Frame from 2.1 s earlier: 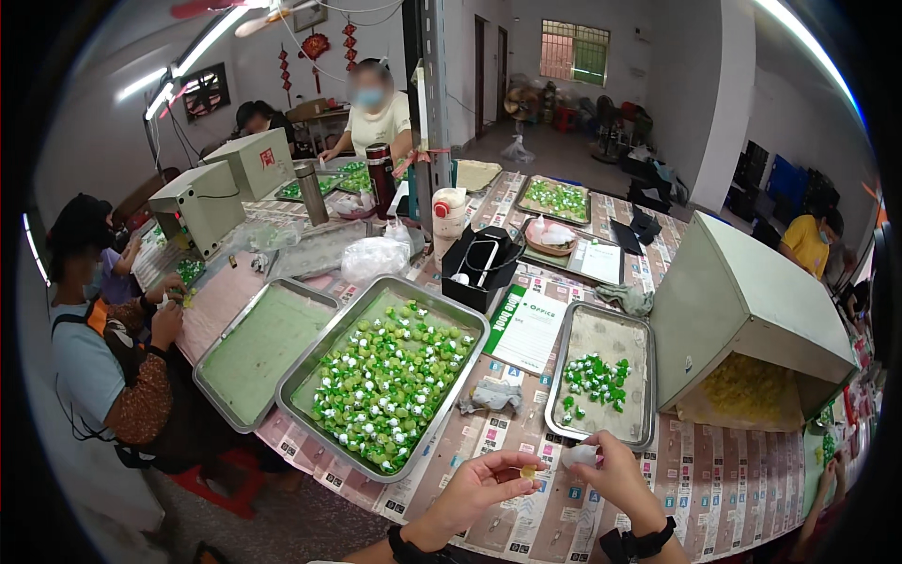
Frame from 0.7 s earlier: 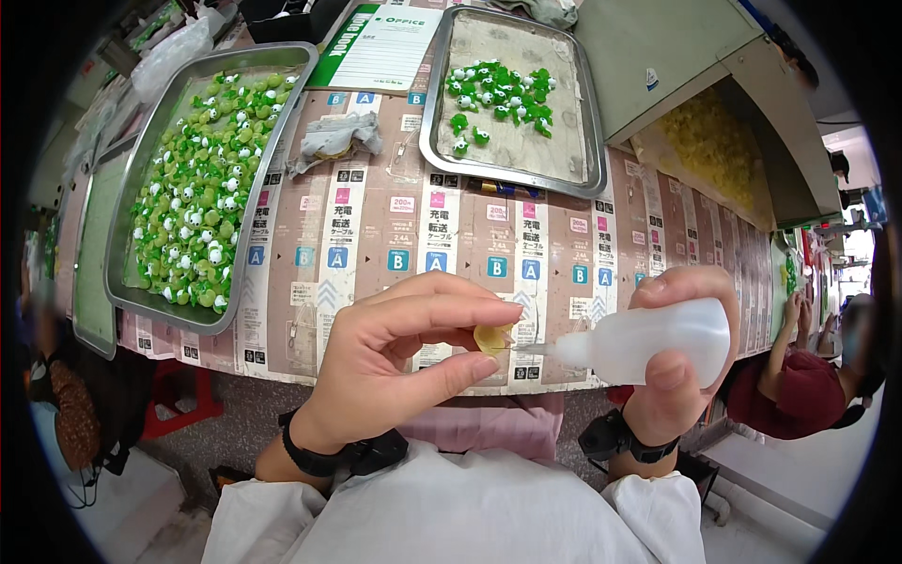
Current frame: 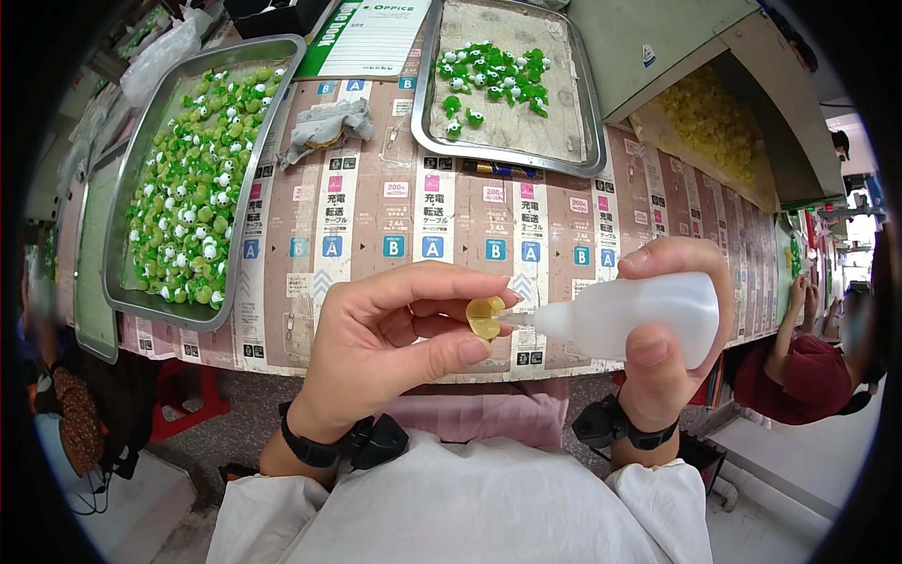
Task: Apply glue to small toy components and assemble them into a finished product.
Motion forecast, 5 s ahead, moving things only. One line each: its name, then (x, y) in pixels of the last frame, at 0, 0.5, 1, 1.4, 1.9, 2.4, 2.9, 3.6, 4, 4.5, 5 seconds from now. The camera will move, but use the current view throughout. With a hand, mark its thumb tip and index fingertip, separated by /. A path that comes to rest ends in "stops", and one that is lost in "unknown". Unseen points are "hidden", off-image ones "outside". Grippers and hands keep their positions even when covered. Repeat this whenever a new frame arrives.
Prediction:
white plastic glue bottle: (634, 319) (629, 355) (635, 352) (635, 355) (631, 363) (553, 186) (450, 200) stops
translucent yellow toy shell: (485, 316) (478, 312) (472, 313) (470, 313) (469, 318) (411, 274) (340, 227) (419, 261) (527, 294) (514, 290) (504, 291)
green and white toy figure: (475, 118) (475, 118) (475, 118) (475, 118) (475, 118) (475, 118) (475, 118) (555, 161) (582, 299) (530, 293) (517, 290)
left hand: (487, 352)/(493, 278) (482, 343)/(477, 274) (475, 343)/(472, 274) (469, 349)/(476, 277) (473, 349)/(478, 293) (413, 310)/(415, 239) (341, 257)/(338, 202) (420, 298)/(421, 230) (526, 330)/(544, 257) (518, 330)/(534, 259) (509, 317)/(524, 253)
right hand: (619, 350)/(643, 257) (580, 410)/(652, 299) (605, 398)/(667, 288) (595, 397)/(665, 293) (599, 403)/(651, 304) (550, 207)/(578, 170) (513, 159)/(506, 130) (570, 155)/(548, 138) (603, 313)/(612, 278) (541, 315)/(563, 283) (531, 308)/(550, 285)

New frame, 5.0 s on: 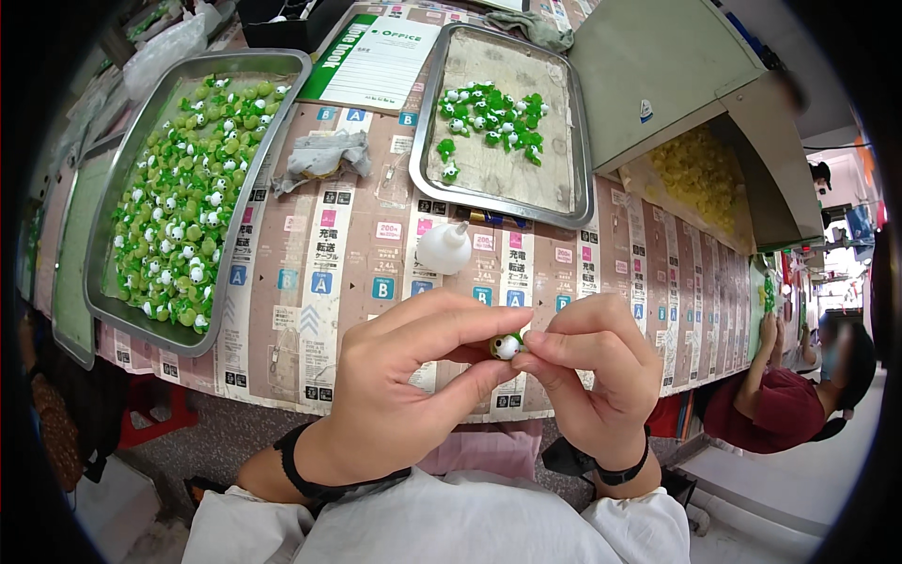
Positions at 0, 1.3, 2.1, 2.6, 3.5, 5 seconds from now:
translucent yellow toy shell: (498, 347) hidden hidden (528, 386) (523, 421) hidden
green and white toy figure: (509, 345) (511, 397) (519, 407) (527, 402) (545, 430) hidden
left hand: (500, 371)/(519, 314) (490, 394)/(469, 341) (503, 404)/(476, 345) (514, 405)/(482, 329) (524, 465)/(501, 377) (309, 7)/(365, 6)
right hand: (521, 363)/(541, 345) (510, 410)/(527, 381) (501, 431)/(523, 381) (508, 423)/(532, 364) (511, 456)/(539, 395) (632, 150)/(631, 142)

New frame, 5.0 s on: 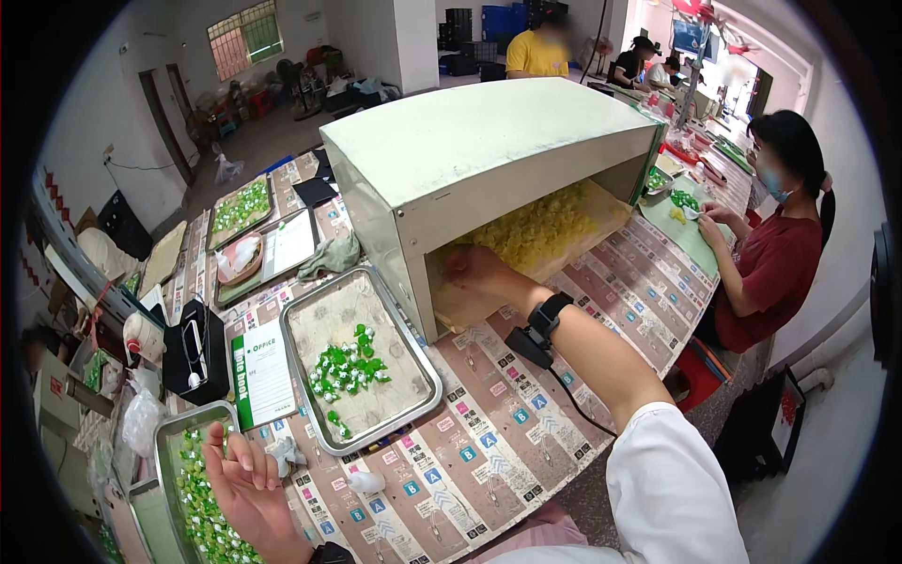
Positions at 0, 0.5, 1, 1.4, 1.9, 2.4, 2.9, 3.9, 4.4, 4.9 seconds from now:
white plastic glue bottle: (366, 482) (366, 482) (366, 482) (366, 482) (366, 482) (366, 482) (366, 482) (365, 480) (423, 504) (402, 540)
translucent yellow toy shell: hidden hidden hidden hidden hidden (468, 446) (422, 518) (336, 537) (374, 530) (379, 532)
translucent yellow toy shell: hidden hidden hidden hidden hidden (474, 425) (436, 495) (422, 497) stops
translucent yellow toy shell: hidden hidden hidden hidden hidden (469, 411) (427, 476) (413, 487) (406, 491) (406, 491)
left hand: (210, 445)/(225, 424) (240, 443)/(254, 440) (238, 440)/(253, 443) (243, 442)/(257, 447) (239, 449)/(250, 448) (403, 496)/(396, 474) (428, 528)/(411, 510) (329, 544)/(331, 528) (382, 544)/(364, 511) unknown
right hand: (460, 280)/(456, 273) (416, 224)/(420, 194) (422, 223)/(424, 200) (431, 227)/(431, 207) (453, 262)/(445, 248) (473, 434)/(461, 421) (437, 499)/(425, 488) (385, 482)/(368, 458) (448, 506)/(439, 450) (424, 558)/(441, 478)

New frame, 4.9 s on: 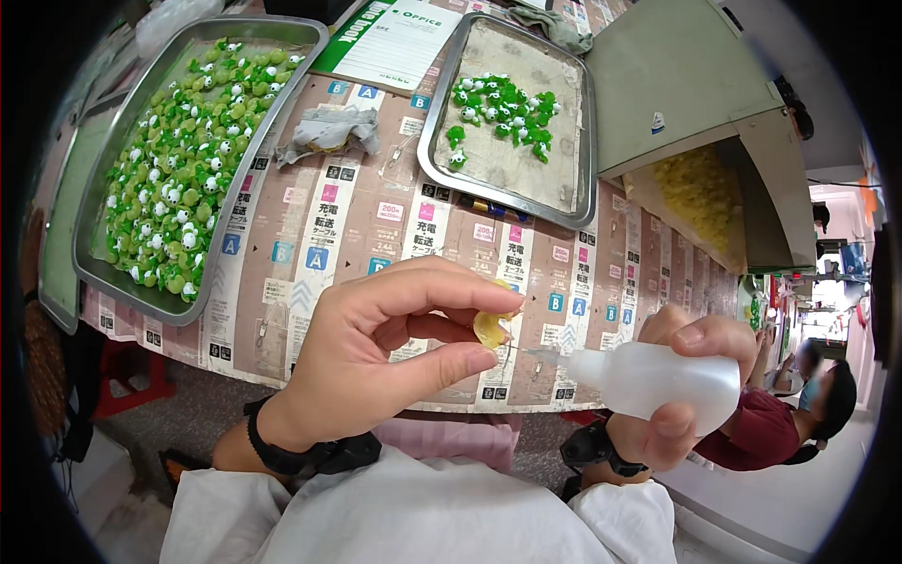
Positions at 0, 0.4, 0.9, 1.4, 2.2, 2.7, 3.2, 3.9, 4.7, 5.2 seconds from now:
white plastic glue bottle: (660, 382) (648, 379) (649, 377) (651, 408) (644, 409) (560, 225) (421, 219) stops
translucent yellow toy shell: (488, 328) (491, 333) (499, 334) (498, 331) (492, 336) (412, 276) (303, 226) (404, 266) (524, 324) (512, 317)
green and white toy figure: (457, 158) (457, 158) (457, 158) (457, 158) (457, 158) (457, 158) (457, 158) (494, 156) (542, 327) (523, 316)
right hand: (682, 430)/(703, 321) (635, 431)/(680, 322) (634, 418)/(673, 318) (601, 446)/(676, 363) (619, 458)/(671, 362) (550, 246)/(585, 209) (470, 213)/(466, 188) (501, 152)/(506, 150) (563, 352)/(580, 322) (554, 338)/(562, 309)

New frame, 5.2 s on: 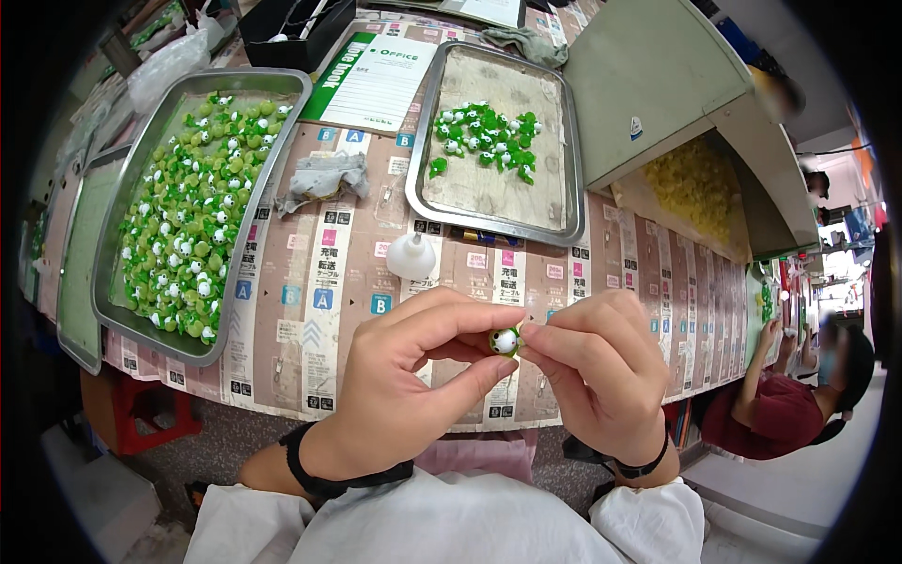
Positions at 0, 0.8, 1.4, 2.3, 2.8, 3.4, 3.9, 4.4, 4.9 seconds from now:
translucent yellow toy shell: (498, 341) hidden hidden hidden hidden (374, 306) hidden hidden hidden
green and white toy figure: (507, 340) (516, 401) (507, 411) (514, 420) (511, 407) (364, 309) hidden hidden hidden
left hand: (501, 364)/(519, 307) (502, 402)/(468, 348) (491, 409)/(444, 347) (495, 427)/(447, 361) (489, 424)/(459, 352) (367, 324)/(341, 295) (282, 263)/(278, 238) (452, 336)/(456, 309) (350, 297)/(362, 274)
right hand: (542, 356)/(542, 330) (511, 421)/(520, 370) (501, 435)/(516, 399) (496, 443)/(510, 401) (499, 424)/(511, 375) (518, 365)/(530, 314) (511, 311)/(512, 302) (495, 348)/(504, 330) (417, 286)/(425, 226)

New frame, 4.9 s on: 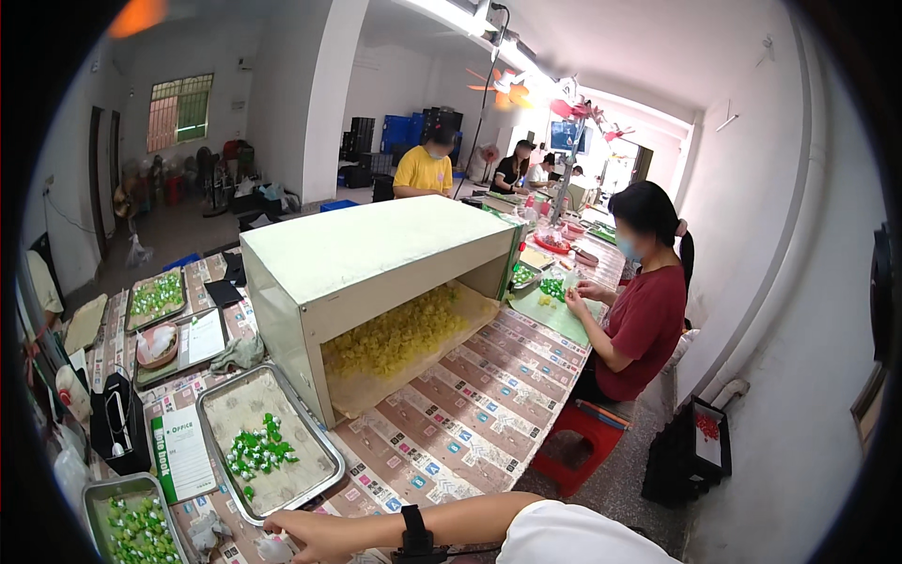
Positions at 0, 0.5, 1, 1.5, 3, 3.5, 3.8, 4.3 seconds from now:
white plastic glue bottle: (275, 547) (271, 539) (334, 499) (327, 549) (328, 563) (327, 563) (327, 563) (332, 494)
left hand: outside outside outside/(301, 542) outside/(317, 553) outside/(307, 555) outside/(305, 556) outside/(308, 559) outside/(300, 560)
right hand: (299, 557)/(272, 525) (289, 554)/(271, 530) (355, 495)/(346, 457) (366, 550)/(355, 503) outside/(355, 529) outside/(355, 531) outside/(357, 529) (349, 486)/(351, 449)

